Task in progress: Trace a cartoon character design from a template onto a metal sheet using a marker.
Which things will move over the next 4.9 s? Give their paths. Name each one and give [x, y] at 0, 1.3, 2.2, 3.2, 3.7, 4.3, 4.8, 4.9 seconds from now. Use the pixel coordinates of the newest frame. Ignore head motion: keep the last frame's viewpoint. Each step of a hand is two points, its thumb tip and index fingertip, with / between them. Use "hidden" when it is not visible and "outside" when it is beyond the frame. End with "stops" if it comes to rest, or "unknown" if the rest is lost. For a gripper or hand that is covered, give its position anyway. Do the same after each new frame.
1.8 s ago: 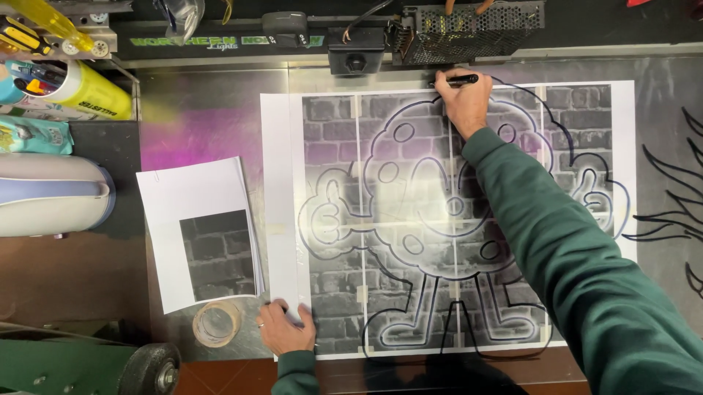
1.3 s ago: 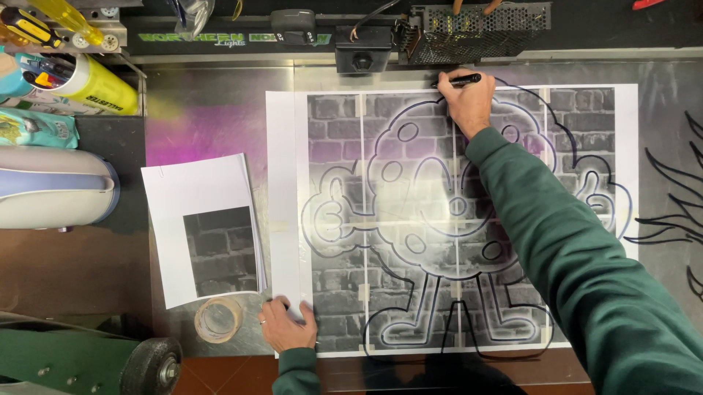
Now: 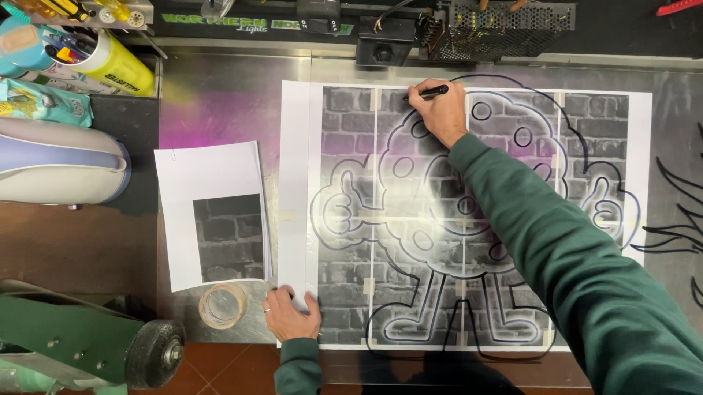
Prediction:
black marker: [426, 93] [408, 112] [392, 139] [405, 151] [398, 158] [407, 152] [403, 138] [404, 136]
right hand: [410, 89]/[415, 92] [391, 110]/[398, 113] [376, 139]/[382, 140] [389, 148]/[389, 147] [383, 154]/[383, 153] [389, 147]/[389, 148] [385, 137]/[386, 142] [386, 136]/[386, 140]

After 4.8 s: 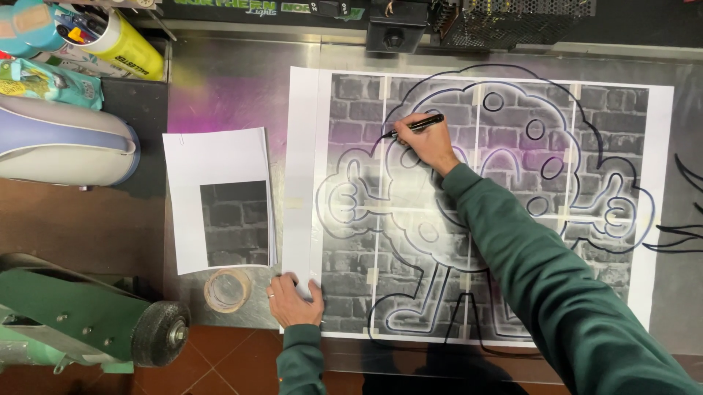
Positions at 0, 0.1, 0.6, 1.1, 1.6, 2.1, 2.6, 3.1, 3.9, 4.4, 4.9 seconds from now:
black marker: [414, 126] [415, 124] [415, 123] [421, 118] [429, 114] [439, 97] [439, 96] [452, 86] [473, 85] [493, 90] [500, 90]
right hand: [396, 125]/[396, 130] [396, 124]/[396, 128] [395, 123]/[396, 126] [404, 111]/[406, 112] [413, 104]/[414, 104] [420, 91]/[418, 96] [422, 89]/[421, 90] [438, 73]/[439, 74] [468, 67]/[467, 69] [488, 71]/[483, 73] [496, 77]/[492, 75]

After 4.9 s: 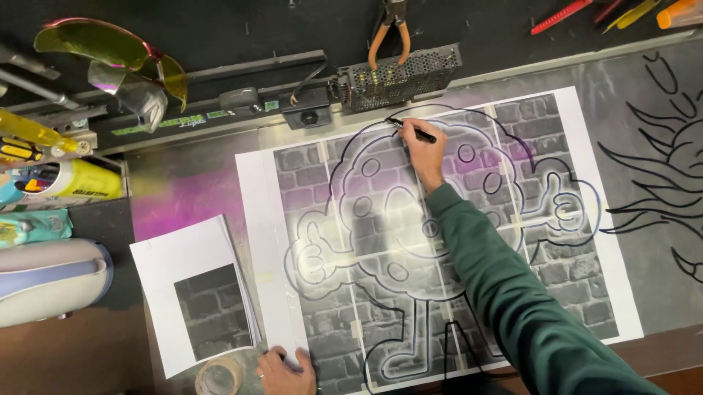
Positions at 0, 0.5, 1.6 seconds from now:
black marker: [414, 131] [414, 133] [524, 237]
right hand: [407, 122]/[404, 121] [407, 125]/[405, 123] [519, 229]/[514, 219]

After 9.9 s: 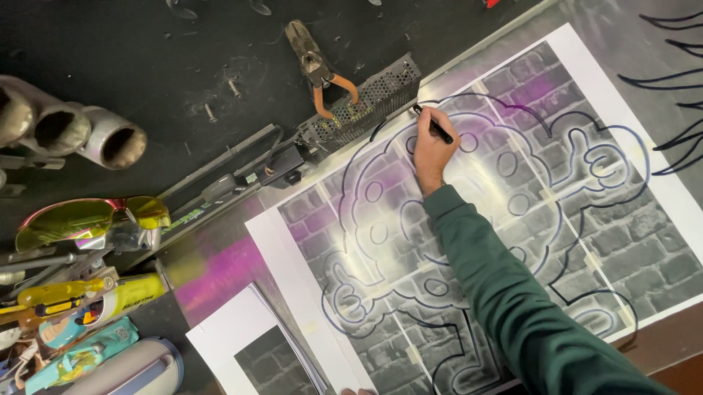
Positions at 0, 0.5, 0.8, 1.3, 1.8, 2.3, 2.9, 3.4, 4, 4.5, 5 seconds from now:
black marker: [434, 126] [524, 217] [565, 362] outside [696, 375] [689, 348] [650, 359] [631, 368] [600, 349] [602, 346] [626, 341]
black marker cap: hidden [356, 383] [350, 370] outside outside outside outside outside outside outside outside
right hand: [424, 112]/[424, 110] [516, 208]/[507, 203] [562, 350]/[545, 338] outside/[612, 387] [667, 374]/[657, 362] [661, 351]/[654, 354] [626, 362]/[620, 365] [606, 365]/[601, 372] [579, 349]/[575, 354] [577, 348]/[575, 353] [602, 342]/[598, 348]

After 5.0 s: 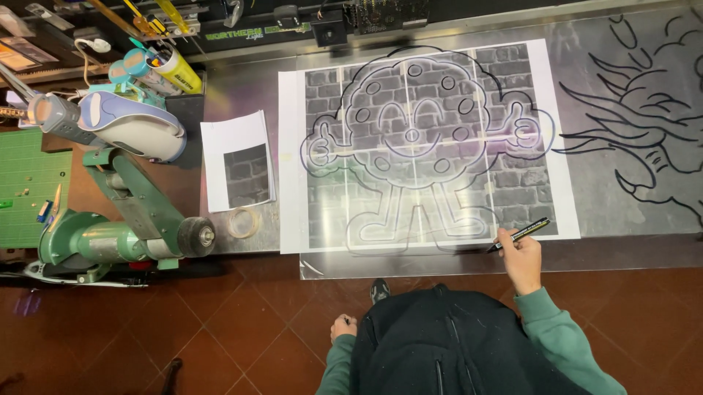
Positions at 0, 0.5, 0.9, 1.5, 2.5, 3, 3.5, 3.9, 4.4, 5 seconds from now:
black marker: [518, 235] [534, 240] [533, 239] [468, 260] [422, 271] [419, 270] [413, 286] [483, 288] [518, 304] [508, 292]
black marker cap: [347, 320] [353, 320] [352, 321] [356, 280] [380, 269] [381, 270] [388, 289] [468, 306] [501, 321] [493, 309]
left hand: [354, 318]/[350, 319] [360, 318]/[356, 318] [358, 320]/[355, 319] [360, 281]/[360, 278] [386, 274]/[385, 263] [386, 274]/[386, 267] [388, 287]/[392, 296] [364, 290]/[365, 292] [287, 254]/[290, 253] [291, 246]/[295, 253]
right hand: [501, 232]/[497, 242] [515, 235]/[511, 245] [515, 235]/[510, 245] [451, 258]/[449, 258] [408, 269]/[404, 266] [402, 273]/[403, 268] [393, 292]/[393, 284] [477, 271]/[466, 278] [527, 277]/[513, 276] [510, 265]/[500, 270]

